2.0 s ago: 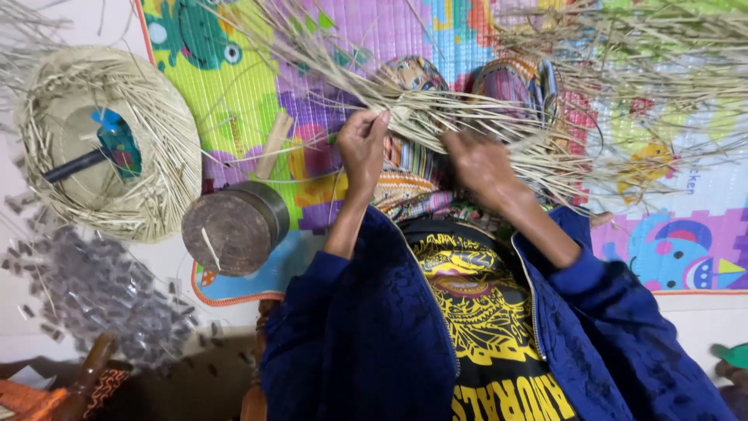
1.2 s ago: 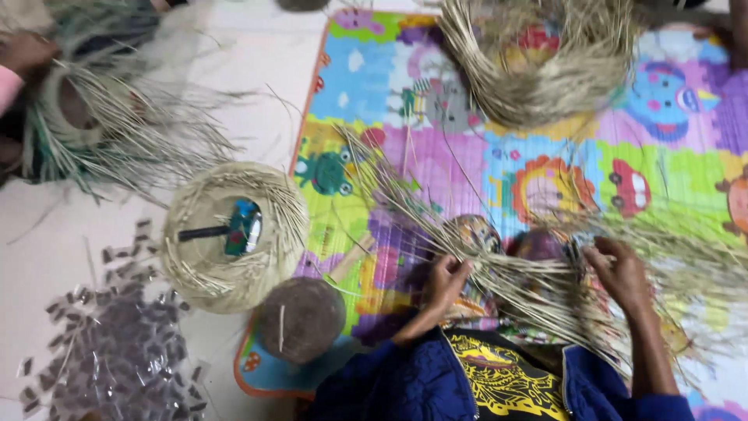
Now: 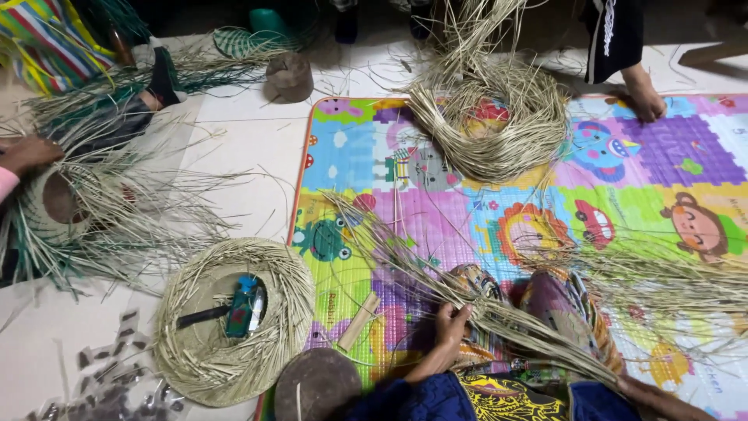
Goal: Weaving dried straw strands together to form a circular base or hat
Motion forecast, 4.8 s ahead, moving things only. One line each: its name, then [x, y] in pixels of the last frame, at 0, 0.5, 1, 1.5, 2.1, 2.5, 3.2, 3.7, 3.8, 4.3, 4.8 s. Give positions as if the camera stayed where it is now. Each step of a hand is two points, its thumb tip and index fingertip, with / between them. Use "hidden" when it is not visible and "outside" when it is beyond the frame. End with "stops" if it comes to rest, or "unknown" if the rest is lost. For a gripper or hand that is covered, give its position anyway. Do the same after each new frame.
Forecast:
partly woven bunch of straw strands: [485, 311] [483, 309] [472, 305] [464, 322] [459, 328] [457, 322] [449, 324] [445, 317] [453, 316] [467, 304] [454, 330]
left hand: [471, 306]/[449, 303] [470, 305]/[449, 302] [458, 301]/[441, 293] [453, 314]/[444, 322] [448, 334]/[441, 340] [456, 330]/[451, 333] [454, 333]/[443, 325] [454, 339]/[451, 332] [450, 332]/[449, 338] [456, 318]/[457, 309] [445, 341]/[440, 336]
right hand: [630, 380]/[625, 379] [616, 379]/[613, 383] [629, 397]/[619, 362] outside [481, 332]/[477, 327] [465, 320]/[463, 322] [457, 327]/[459, 324] [443, 334]/[448, 332] [427, 348]/[431, 343] [430, 341]/[421, 336] [467, 333]/[461, 326]

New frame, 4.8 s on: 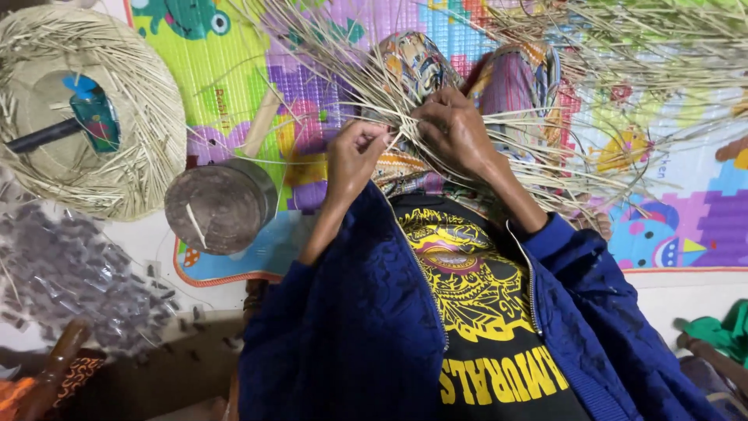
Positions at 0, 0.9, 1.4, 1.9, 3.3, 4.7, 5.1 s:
partly woven bunch of straw strands: [406, 124] [404, 140] [404, 144] [400, 133] [396, 129] [407, 128] [414, 129]
left hand: [391, 140]/[386, 133] [393, 148]/[395, 150] [393, 148]/[376, 165] [391, 142]/[393, 147] [395, 143]/[395, 139] [401, 140]/[400, 135] [402, 140]/[404, 133]
right hand: [421, 126]/[415, 117] [411, 140]/[410, 139] [408, 147]/[412, 144] [403, 132]/[413, 131] [400, 125]/[394, 123] [419, 144]/[417, 138] [420, 159]/[421, 149]

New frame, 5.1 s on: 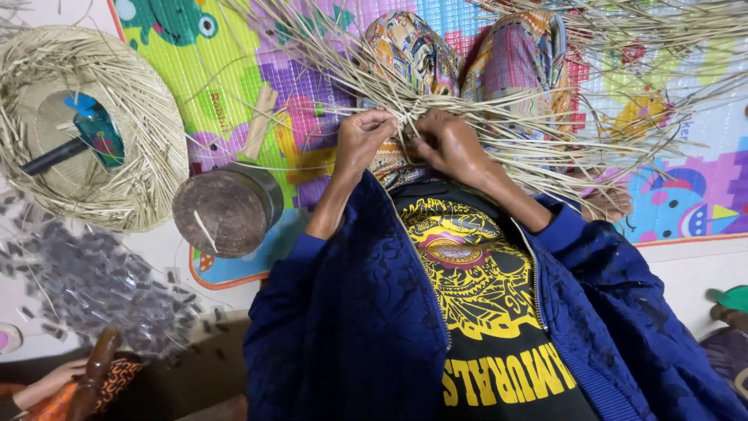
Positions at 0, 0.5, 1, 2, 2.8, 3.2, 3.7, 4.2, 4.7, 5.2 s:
right hand: [416, 145]/[417, 134] [415, 136]/[416, 133] [413, 139]/[415, 141] [422, 116]/[419, 104] [401, 111]/[407, 109] [400, 119]/[411, 120] [400, 94]/[404, 96] [414, 149]/[423, 144] [425, 138]/[419, 132] [421, 142]/[423, 138]

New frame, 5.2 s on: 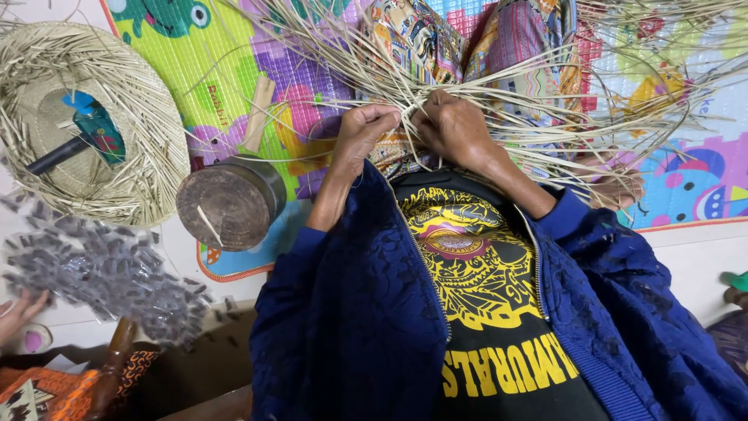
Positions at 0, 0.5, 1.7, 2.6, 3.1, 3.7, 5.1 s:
left hand: [402, 117]/[402, 107] [403, 119]/[401, 109] [396, 122]/[396, 121] [395, 124]/[394, 122] [398, 122]/[396, 122] [400, 121]/[400, 119] [412, 126]/[411, 124]
right hand: [422, 128]/[423, 125] [408, 129]/[410, 127] [403, 109]/[410, 105] [400, 111]/[408, 106] [409, 130]/[419, 125] [403, 132]/[411, 130] [397, 119]/[404, 130]

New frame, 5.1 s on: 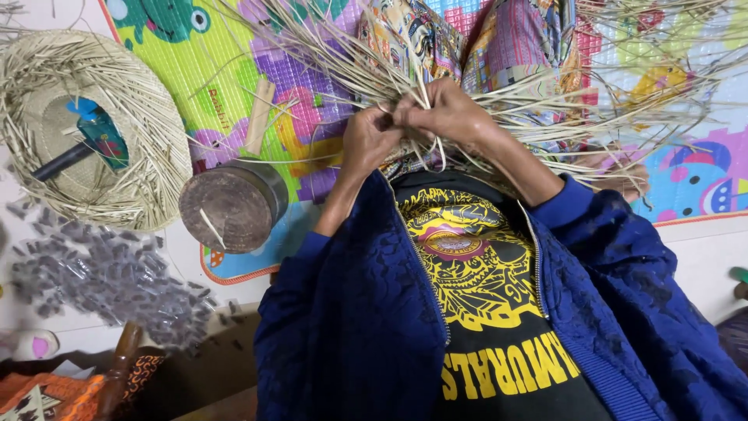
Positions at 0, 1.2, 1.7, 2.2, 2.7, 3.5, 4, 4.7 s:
left hand: [411, 124]/[409, 122] [400, 126]/[400, 124] [398, 123]/[392, 125] [404, 131]/[399, 131] [404, 126]/[408, 126] [398, 126]/[399, 118] [403, 123]/[402, 118] [402, 121]/[401, 125]
right hand: [395, 117]/[402, 128] [415, 138]/[423, 134] [432, 107]/[441, 107] [417, 136]/[427, 139] [413, 121]/[425, 119] [417, 124]/[416, 124] [403, 114]/[405, 107] [415, 131]/[426, 127]

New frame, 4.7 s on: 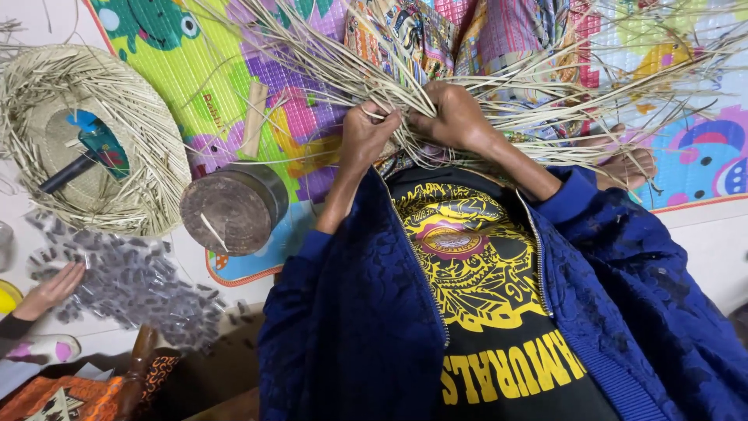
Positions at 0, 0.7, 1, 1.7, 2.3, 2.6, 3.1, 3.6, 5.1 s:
partly woven bunch of straw strands: [409, 108] [411, 111] [409, 109] [393, 106] [392, 99] [389, 103] [390, 104] [390, 109] [387, 114]
left hand: [398, 114]/[397, 119] [412, 114]/[405, 110] [397, 117]/[396, 114] [395, 114]/[391, 104] [388, 115]/[386, 115] [385, 116]/[384, 114] [384, 121]/[383, 114] [384, 124]/[386, 125] [381, 121]/[380, 119]
right hand: [413, 123]/[425, 118] [401, 103]/[403, 100] [421, 105]/[421, 98] [399, 101]/[399, 98] [390, 99]/[393, 91] [385, 105]/[386, 102] [398, 92]/[389, 89] [402, 113]/[405, 106] [393, 114]/[395, 117]

